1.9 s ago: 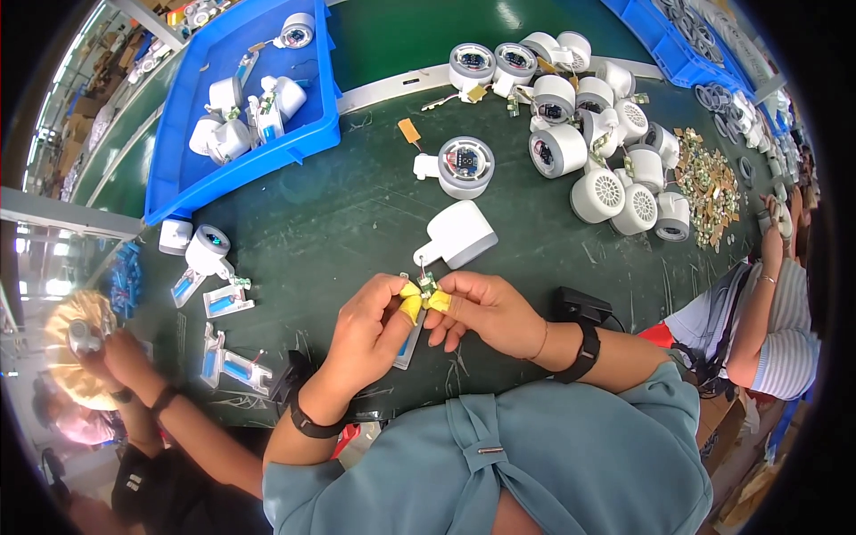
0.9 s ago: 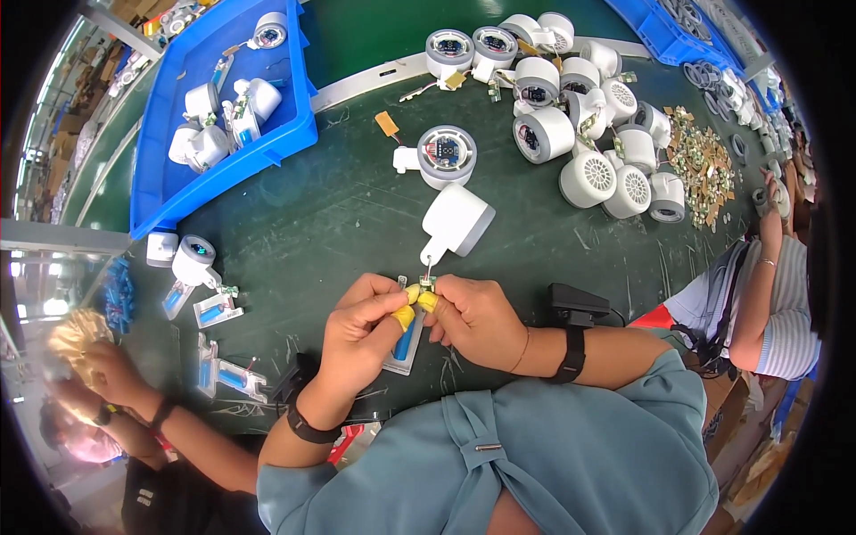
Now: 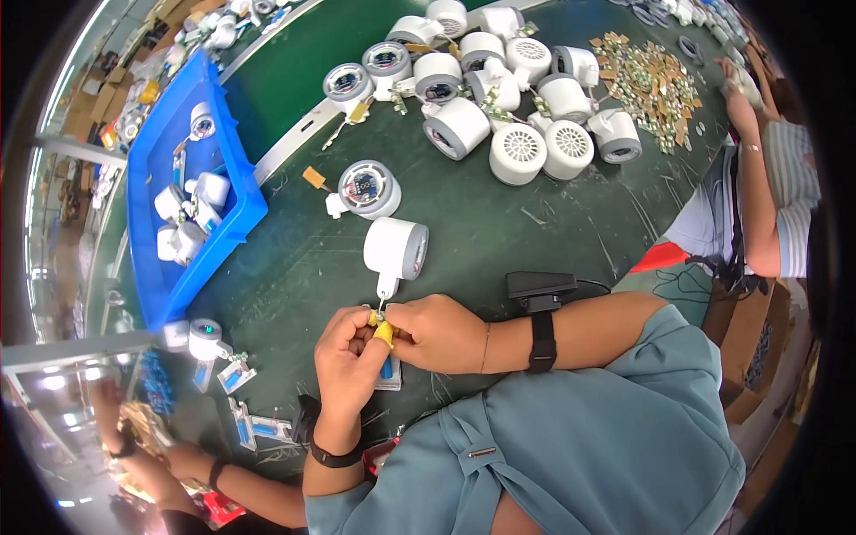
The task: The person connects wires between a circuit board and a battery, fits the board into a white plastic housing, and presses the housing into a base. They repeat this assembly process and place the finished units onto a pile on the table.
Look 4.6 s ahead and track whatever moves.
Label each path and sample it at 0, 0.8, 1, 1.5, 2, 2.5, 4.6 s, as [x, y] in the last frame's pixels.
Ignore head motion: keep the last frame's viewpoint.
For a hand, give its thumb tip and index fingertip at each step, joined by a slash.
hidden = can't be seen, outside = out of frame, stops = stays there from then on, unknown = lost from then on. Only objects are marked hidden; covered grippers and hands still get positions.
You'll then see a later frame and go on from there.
white fan head with circuit board: [396, 249] [393, 254] [394, 251] [231, 371] [165, 390] stops
white handle shell with blue battery: [388, 368] [375, 354] [376, 354] [241, 410] [190, 406] stops
white fan head with circuit board: [369, 189] [369, 189] [369, 189] [369, 189] [369, 189] hidden [385, 225]
left hand: [384, 331]/[381, 317] [361, 330]/[359, 315] [363, 329]/[358, 315] [198, 385]/[202, 378] [222, 410]/[213, 400] [262, 389]/[257, 381] [373, 320]/[377, 307]
right hand: [388, 341]/[398, 329] [410, 325]/[414, 327] [412, 322]/[413, 324] [426, 318]/[422, 323] [427, 313]/[420, 316] [319, 200]/[322, 171] [403, 303]/[397, 314]

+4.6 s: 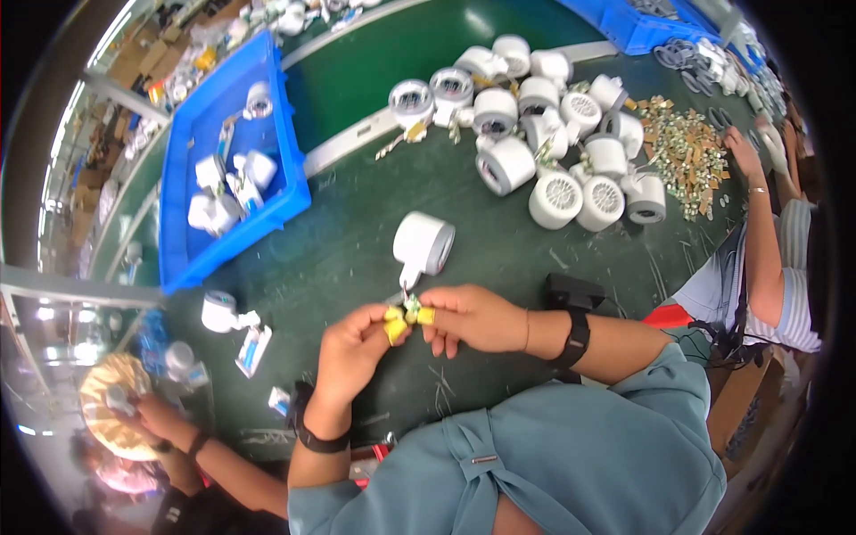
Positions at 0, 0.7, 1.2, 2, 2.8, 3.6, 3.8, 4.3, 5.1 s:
white fan head with circuit board: [423, 242] [432, 247] [430, 248] [423, 254] [409, 257] [435, 282] [444, 283] [444, 275] [414, 266]
white handle shell with blue battery: hidden [369, 317] [365, 326] [348, 315] [348, 309] [385, 325] [391, 327] [396, 321] [387, 322]
left hand: [392, 328]/[398, 316] [403, 332]/[408, 321] [406, 342]/[408, 324] [396, 337]/[391, 311] [385, 336]/[386, 313] [424, 357]/[420, 332] [435, 367]/[434, 340] [429, 358]/[435, 328] [407, 345]/[418, 327]
right hand: [424, 317]/[416, 326] [432, 325]/[426, 335] [434, 325]/[433, 330] [451, 306]/[452, 266] [428, 288]/[431, 228] [444, 322]/[436, 228] [454, 321]/[430, 230] [457, 313]/[431, 228] [429, 305]/[427, 229]

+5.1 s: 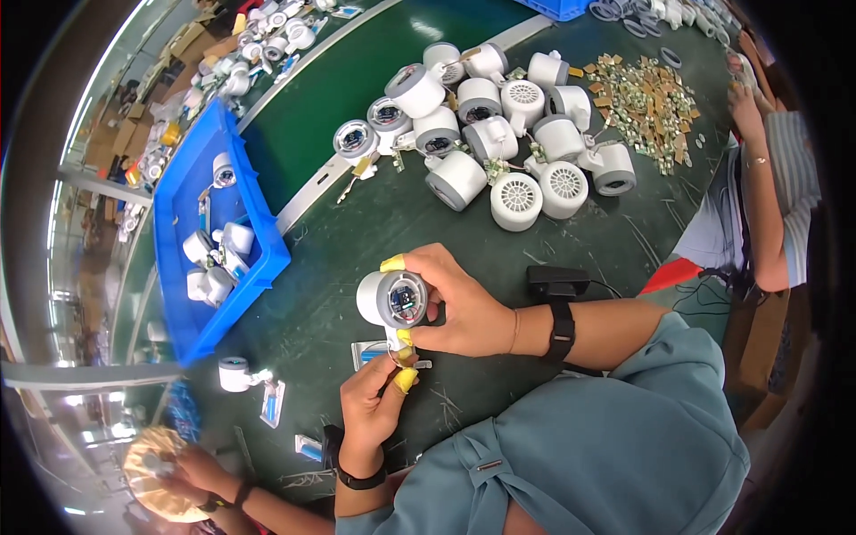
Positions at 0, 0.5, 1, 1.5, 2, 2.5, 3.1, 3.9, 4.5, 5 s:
white fan head with circuit board: [392, 298] [388, 304] [205, 285] [207, 258] stops
white handle shell with blue battery: [381, 356] [377, 358] [214, 310] [214, 294] stops
white fan head with circuit board: [456, 179] [456, 179] [456, 179] [456, 179] [456, 179] [415, 239] [425, 258] [425, 263] [418, 283] [418, 281]
white handle shell with blue battery: [309, 448] [309, 448] [309, 448] [309, 448] [344, 444] [392, 378] [387, 375] [397, 381] [408, 373] [409, 372]
left hand: [403, 374]/[410, 355] [396, 387]/[399, 363] [188, 293]/[200, 297] [278, 422]/[266, 397] [329, 430]/[328, 415] [381, 362]/[377, 346] [376, 365]/[376, 353] [390, 368]/[396, 353] [397, 368]/[396, 358] [403, 372]/[398, 356]
right hand: [413, 334]/[391, 264] [403, 338]/[383, 272] [409, 352]/[386, 315] [424, 343]/[398, 325] [426, 327]/[406, 309] [438, 250]/[411, 232] [430, 333]/[428, 332] [418, 337]/[419, 349] [423, 355]/[425, 365] [425, 354]/[428, 351]

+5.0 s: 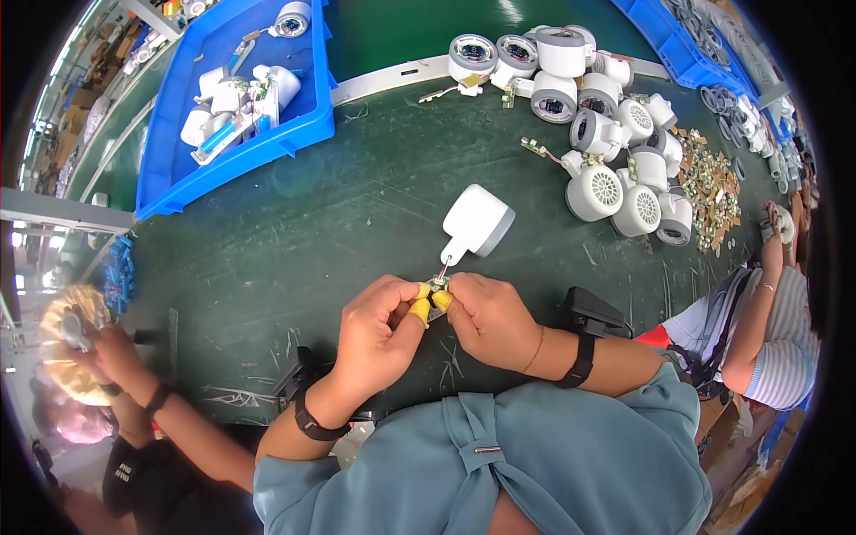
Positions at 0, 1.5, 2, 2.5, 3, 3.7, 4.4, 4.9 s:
white fan head with circuit board: [477, 221] [447, 228] [448, 229] [447, 230] [447, 231] [447, 231] [451, 231] [286, 295]
white handle shell with blue battery: [428, 314] [395, 298] [396, 297] [396, 302] [397, 302] [399, 301] [403, 300] [240, 299]
left hand: [415, 311]/[420, 292] [384, 291]/[390, 265] [384, 289]/[386, 264] [386, 289]/[386, 268] [386, 290]/[389, 268] [388, 289]/[389, 267] [393, 292]/[393, 268] [207, 283]/[205, 263]
right hand: [449, 301]/[453, 299] [453, 271]/[476, 202] [453, 272]/[478, 202] [452, 274]/[476, 204] [452, 275]/[477, 204] [454, 272]/[477, 207] [458, 271]/[480, 208] [444, 307]/[435, 248]

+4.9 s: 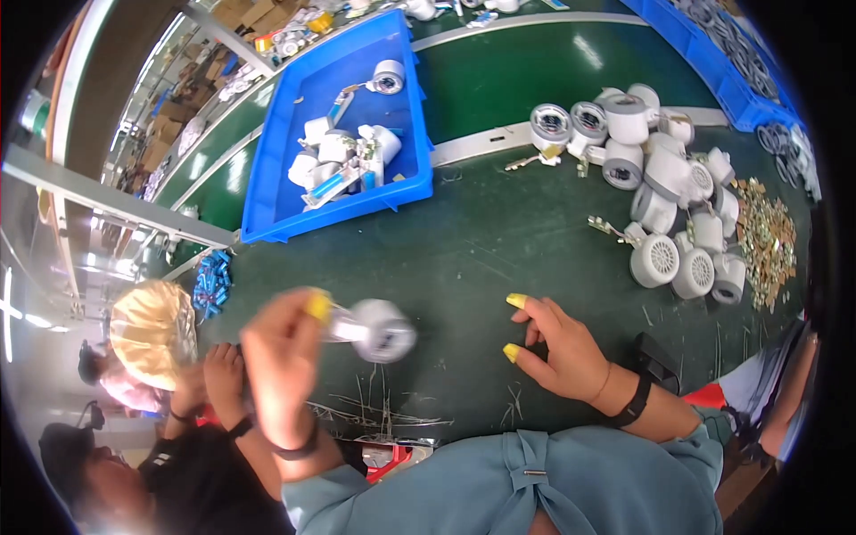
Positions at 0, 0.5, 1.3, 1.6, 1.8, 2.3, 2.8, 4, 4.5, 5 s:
white handle shell with blue battery: [341, 328] [199, 230] hidden hidden hidden hidden hidden hidden hidden hidden
white fan head with circuit board: [654, 259] [654, 259] [654, 259] [654, 259] [643, 269] [537, 292] [558, 272] [548, 279] stops
white handle shell with blue battery: hidden hidden hidden hidden hidden [321, 364] [321, 364] [483, 371] [486, 373] [497, 375]
left hand: [313, 310]/[312, 293] [198, 216]/[198, 209] [449, 369]/[467, 356] [427, 363]/[443, 350] [439, 357]/[454, 345] [397, 353]/[406, 340] [346, 353]/[348, 338] [485, 359]/[497, 336] [488, 356]/[503, 332] [487, 347]/[493, 332]
right hand: [515, 355]/[513, 303] [517, 343]/[512, 311] [580, 277]/[576, 265] [574, 302]/[563, 282] [578, 261]/[569, 252] [507, 356]/[492, 358] [552, 349]/[534, 345] [521, 357]/[510, 364] [522, 356]/[511, 360] [521, 348]/[513, 350]

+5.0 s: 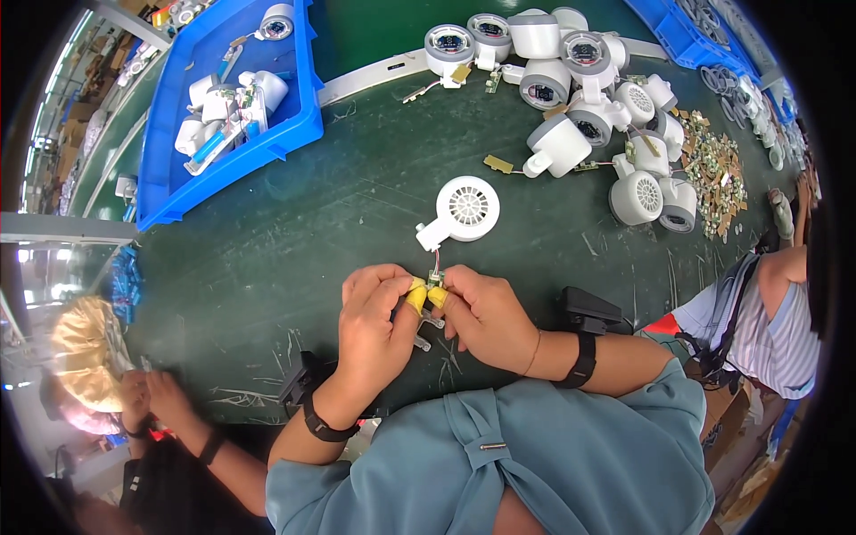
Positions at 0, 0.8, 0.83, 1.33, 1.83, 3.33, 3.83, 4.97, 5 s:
white fan head with circuit board: [467, 207] [471, 208] [471, 206] [478, 207] [482, 209] [496, 217] [496, 218] [205, 276] [180, 266]
white handle shell with blue battery: [423, 329] [420, 329] [418, 326] [419, 330] [419, 325] [398, 326] [399, 327] [174, 290] [152, 282]
left hand: [407, 297]/[410, 280] [408, 299]/[412, 277] [407, 299]/[409, 274] [418, 299]/[413, 275] [412, 297]/[411, 273] [390, 301]/[396, 277] [392, 302]/[399, 276] [150, 251]/[152, 235] [129, 244]/[130, 232]
right hand: [446, 294]/[437, 297] [451, 300]/[447, 294] [460, 297]/[458, 288] [460, 246]/[484, 177] [456, 244]/[480, 182] [440, 261]/[472, 188] [441, 259]/[468, 190] [453, 274]/[451, 216] [455, 273]/[451, 218]

